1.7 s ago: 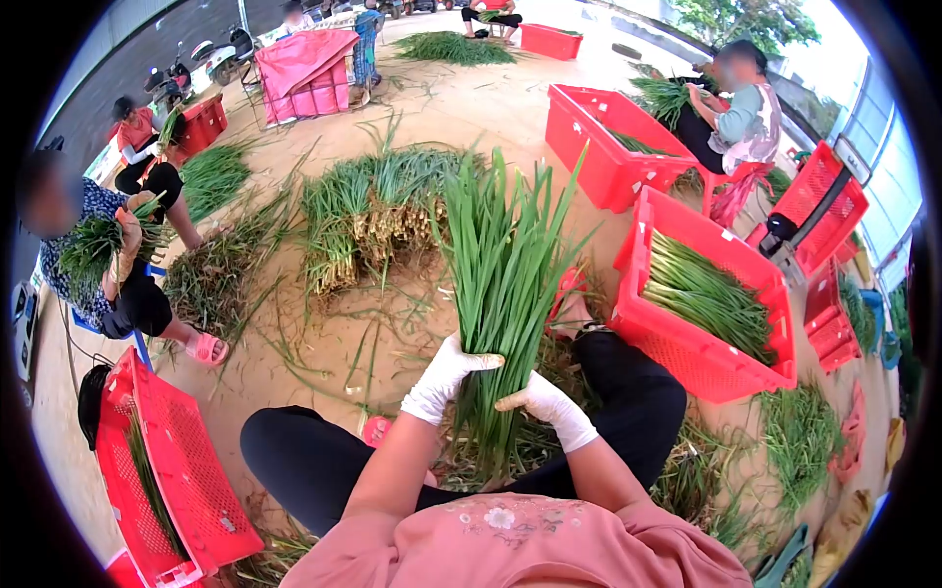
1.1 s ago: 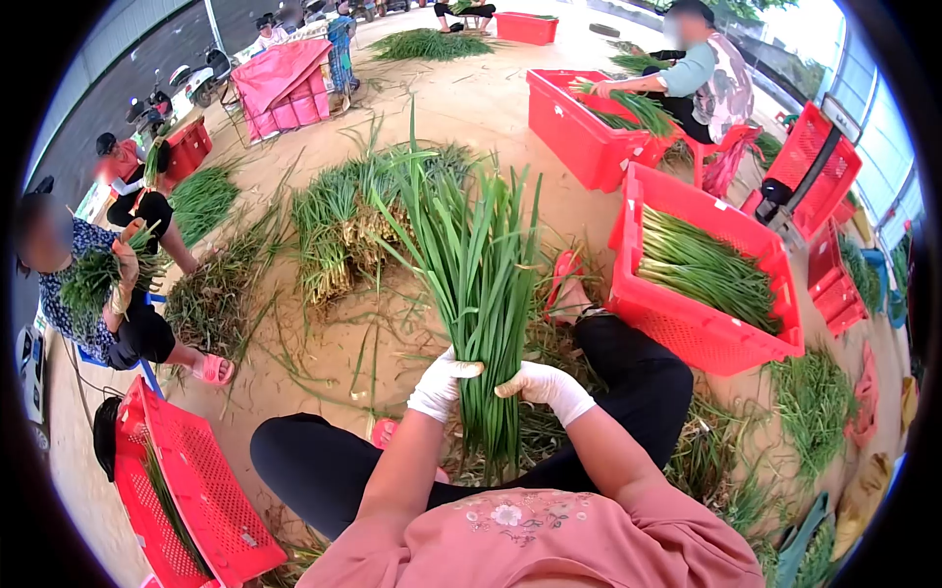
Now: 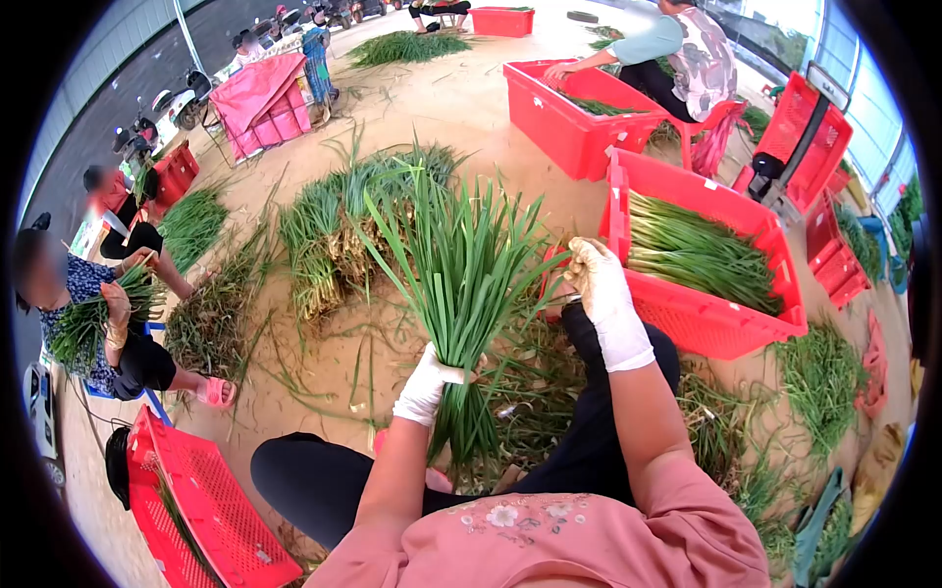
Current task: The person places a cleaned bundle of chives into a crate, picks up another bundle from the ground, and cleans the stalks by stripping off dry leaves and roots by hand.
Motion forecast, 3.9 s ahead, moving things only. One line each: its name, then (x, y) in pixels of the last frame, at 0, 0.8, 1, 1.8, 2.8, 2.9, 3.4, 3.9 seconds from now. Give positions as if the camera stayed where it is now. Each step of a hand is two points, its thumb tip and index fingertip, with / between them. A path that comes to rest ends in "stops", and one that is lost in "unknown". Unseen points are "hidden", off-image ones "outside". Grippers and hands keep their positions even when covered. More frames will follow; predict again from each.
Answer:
cleaned bundle of green chives: (462, 316) (471, 320) (470, 319) (484, 327) (500, 327) stops
left hand: (474, 379)/(477, 345) (485, 381)/(486, 349) (484, 382)/(483, 349) (488, 393)/(493, 360) (496, 392)/(502, 368) stops
right hand: (577, 243)/(573, 243) (508, 301)/(521, 297) (511, 304)/(520, 301) (572, 222)/(565, 223) (554, 257)/(558, 253) (569, 247)/(571, 249) (545, 271)/(553, 248) (529, 280)/(539, 264)

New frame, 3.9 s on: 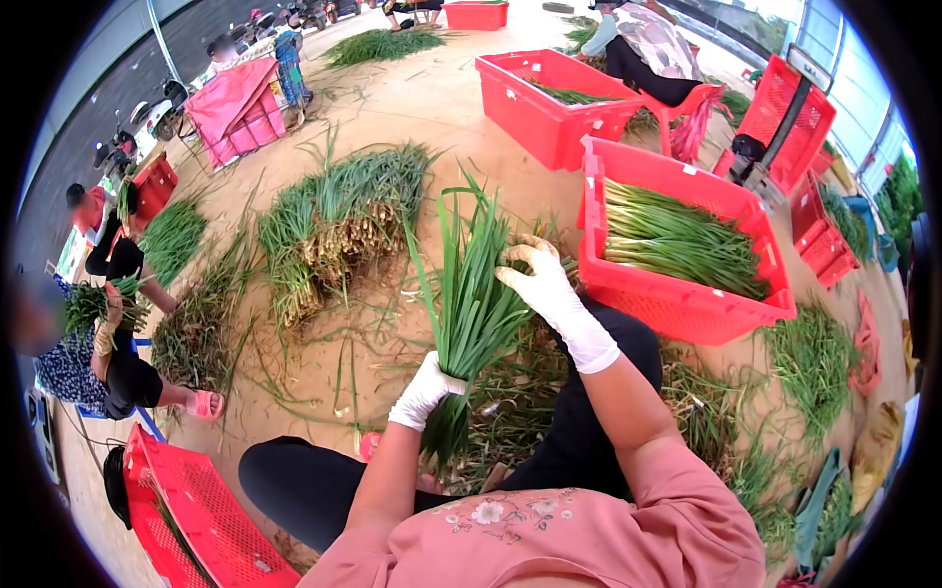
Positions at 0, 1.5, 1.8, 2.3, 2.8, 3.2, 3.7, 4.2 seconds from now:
cleaned bundle of green chives: (468, 328) (461, 323) (484, 330) (455, 304) (419, 301) (412, 313) (407, 325) (423, 340)
left hand: (469, 393)/(476, 366) (464, 387)/(469, 363) (478, 390)/(483, 373) (443, 345)/(438, 314) (404, 344)/(400, 311) (389, 361)/(387, 328) (389, 369)/(388, 337) (406, 375)/(408, 344)
right hand: (499, 278)/(509, 260) (565, 229)/(569, 227) (515, 254)/(520, 239) (588, 254)/(593, 250) (564, 273)/(549, 275) (540, 282)/(534, 264) (556, 243)/(563, 240) (479, 296)/(483, 290)

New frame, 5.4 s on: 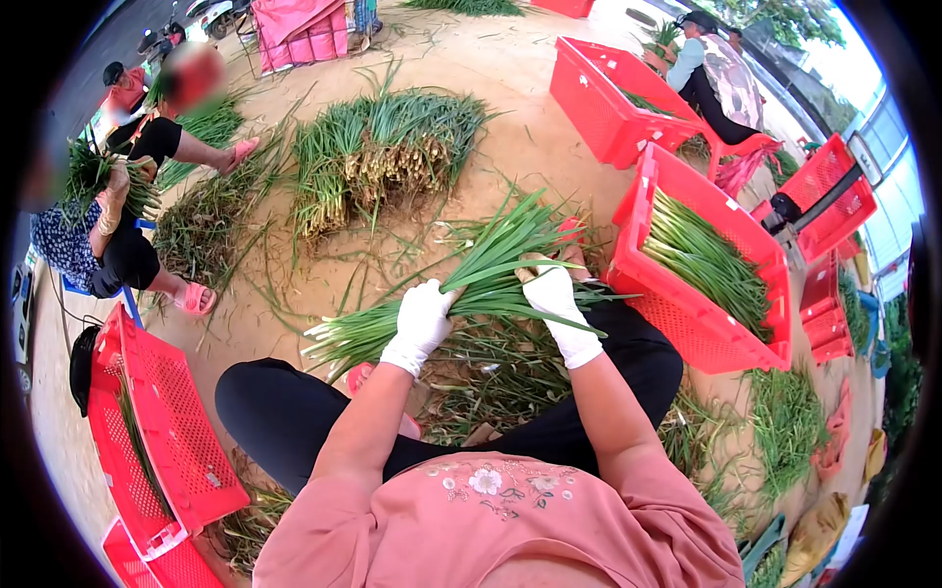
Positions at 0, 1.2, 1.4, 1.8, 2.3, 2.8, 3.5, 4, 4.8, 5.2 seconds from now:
cleaned bundle of green chives: (464, 294) (470, 301) (471, 303) (475, 301) (471, 297) (474, 293) (469, 295) (472, 300) (463, 291) (367, 221)
left hand: (454, 318)/(462, 289) (456, 323)/(474, 296) (458, 323)/(477, 299) (457, 321)/(472, 297) (461, 320)/(468, 292) (463, 317)/(467, 289) (460, 320)/(462, 294) (459, 319)/(470, 298) (449, 312)/(462, 286) (394, 226)/(382, 212)
right hand: (519, 272)/(522, 262) (512, 292)/(511, 290) (511, 300)/(512, 294) (621, 281)/(624, 273) (593, 266)/(590, 265) (560, 269)/(555, 262) (567, 266)/(564, 265) (579, 249)/(572, 251) (632, 223)/(628, 219) (490, 317)/(501, 285)

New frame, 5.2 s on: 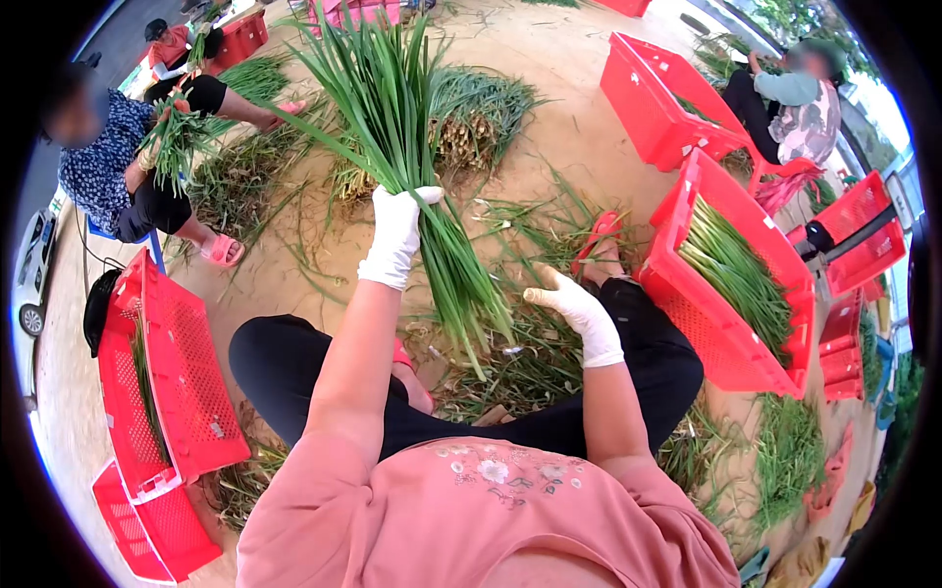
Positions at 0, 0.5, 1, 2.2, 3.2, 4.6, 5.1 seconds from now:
cleaned bundle of green chives: (412, 184) (493, 254) (528, 260) (502, 260) (488, 200) (528, 234) (508, 195)
left hand: (439, 192)/(428, 177) (520, 211)/(493, 179) (522, 351)/(494, 312) (525, 358)/(503, 316) (506, 261)/(498, 232) (487, 257)/(487, 228) (467, 215)/(471, 169)
right hand: (524, 295)/(537, 266) (497, 265)/(484, 257) (546, 247)/(520, 243) (500, 314)/(498, 300) (480, 298)/(488, 260) (694, 214)/(698, 220) (588, 302)/(582, 277)

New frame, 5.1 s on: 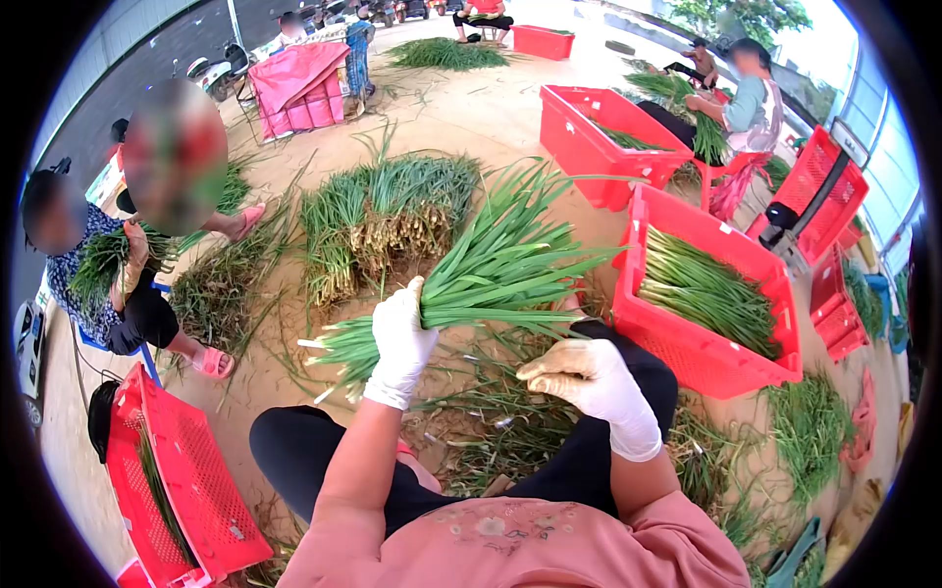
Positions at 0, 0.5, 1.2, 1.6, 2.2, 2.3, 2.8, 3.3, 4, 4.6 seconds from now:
cleaned bundle of green chives: (459, 294) (447, 312) (345, 302) (358, 287) (365, 289) (366, 290) (402, 269) (632, 311) (703, 345) (700, 340)
left hand: (427, 319)/(421, 279) (414, 328)/(406, 287) (296, 250)/(298, 238) (301, 223)/(307, 224) (308, 234)/(304, 223) (312, 235)/(311, 229) (386, 232)/(388, 219) (671, 236)/(630, 205) (608, 357)/(617, 336) (628, 336)/(624, 313)
right hand: (538, 385)/(529, 364) (552, 294)/(560, 291) (558, 307)/(551, 295) (535, 364)/(538, 346) (526, 357)/(535, 350) (527, 354)/(534, 352) (481, 390)/(529, 293) (642, 307)/(622, 277) (745, 332)/(733, 302) (738, 333)/(727, 314)

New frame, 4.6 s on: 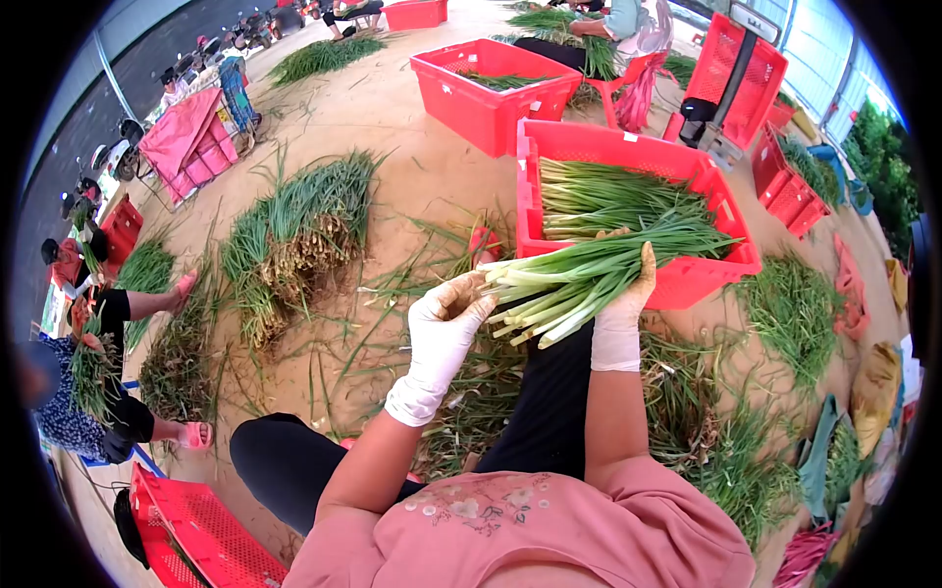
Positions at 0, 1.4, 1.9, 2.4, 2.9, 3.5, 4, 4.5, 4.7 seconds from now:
cleaned bundle of green chives: (606, 268) (633, 221) hidden hidden hidden hidden hidden hidden hidden
uncleaned bundle of chives with muddy roots: hidden hidden hidden (239, 279) (239, 279) (248, 253) (252, 243) (252, 243) (247, 251)
left hand: (493, 297)/(484, 272) (383, 368)/(385, 362) (321, 436)/(317, 411) (226, 394)/(230, 378) (277, 298)/(275, 297) (278, 258)/(271, 268) (279, 241)/(280, 245) (265, 251)/(262, 254) (243, 266)/(243, 269)
right hand: (651, 247)/(631, 230) (577, 229)/(584, 226) (572, 234)/(580, 237) (572, 229)/(575, 241) (575, 230)/(578, 240) stops

